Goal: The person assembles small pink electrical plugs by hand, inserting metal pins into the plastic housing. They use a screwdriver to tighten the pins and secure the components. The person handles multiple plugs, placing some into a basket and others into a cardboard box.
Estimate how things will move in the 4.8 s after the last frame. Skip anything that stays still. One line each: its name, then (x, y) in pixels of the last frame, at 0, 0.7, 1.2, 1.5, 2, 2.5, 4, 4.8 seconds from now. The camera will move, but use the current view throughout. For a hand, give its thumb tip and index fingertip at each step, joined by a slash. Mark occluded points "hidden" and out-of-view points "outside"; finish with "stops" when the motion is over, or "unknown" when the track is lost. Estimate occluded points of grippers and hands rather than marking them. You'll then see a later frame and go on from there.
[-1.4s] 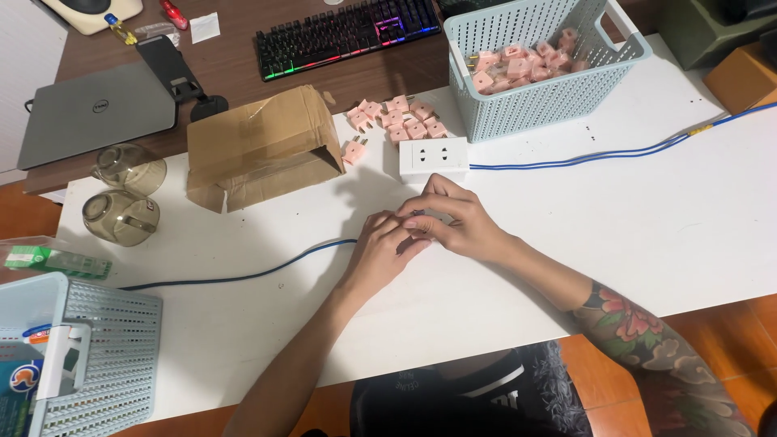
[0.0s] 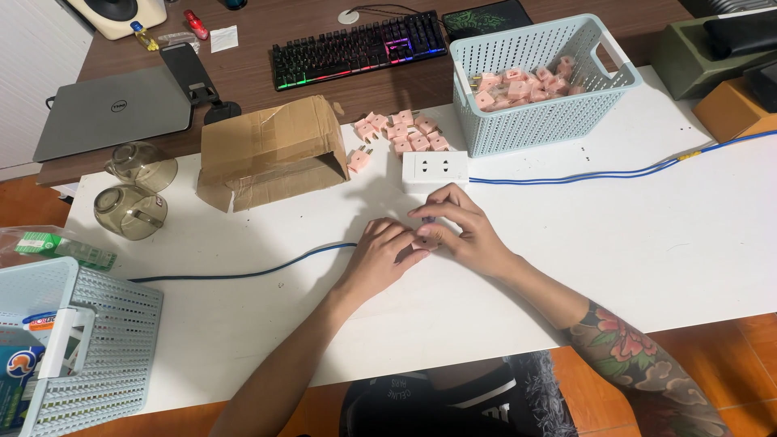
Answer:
small clear-handled screwdriver: (427, 221) (427, 219) (424, 223) (424, 224) (423, 225) (424, 223) (468, 183) (453, 248)
pink plug with metal pins: (422, 243) (423, 241) (422, 243) (423, 244) (423, 245) (425, 244) (420, 232) (377, 211)
left hand: (424, 254)/(420, 238) (425, 255)/(421, 237) (425, 254)/(421, 236) (426, 255)/(421, 239) (425, 255)/(419, 241) (425, 255)/(422, 240) (412, 236)/(420, 218) (360, 209)/(366, 192)
right hand: (424, 227)/(414, 211) (427, 225)/(415, 207) (421, 229)/(409, 210) (422, 227)/(408, 209) (417, 235)/(407, 216) (421, 232)/(410, 211) (467, 177)/(471, 144) (434, 253)/(425, 249)

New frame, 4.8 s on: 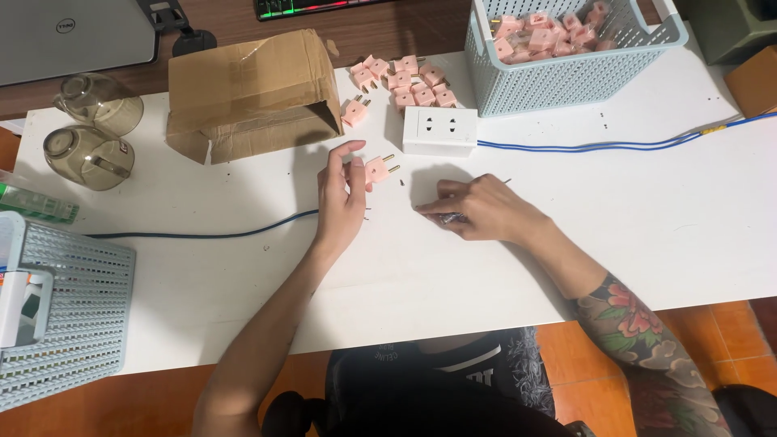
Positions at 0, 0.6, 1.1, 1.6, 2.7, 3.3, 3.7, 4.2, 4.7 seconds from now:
small clear-handled screwdriver: (456, 215) (428, 207) (450, 197) (446, 214) (462, 160) (473, 138) (448, 168) (453, 153) (434, 162)
pink plug with metal pins: (376, 170) (378, 168) (405, 194) (417, 212) stops
left hand: (357, 167)/(364, 148) (360, 166)/(366, 146) (394, 184)/(401, 169) (426, 229)/(415, 187) (424, 223)/(420, 204) (387, 189)/(383, 173) (407, 211)/(404, 187) (408, 227)/(403, 207) (343, 214)/(334, 214)
right hand: (435, 219)/(426, 214) (414, 204)/(403, 193) (417, 209)/(416, 172) (425, 225)/(423, 203) (448, 168)/(442, 155) (473, 127)/(482, 100) (447, 163)/(448, 132) (451, 161)/(455, 147) (453, 172)/(448, 155)

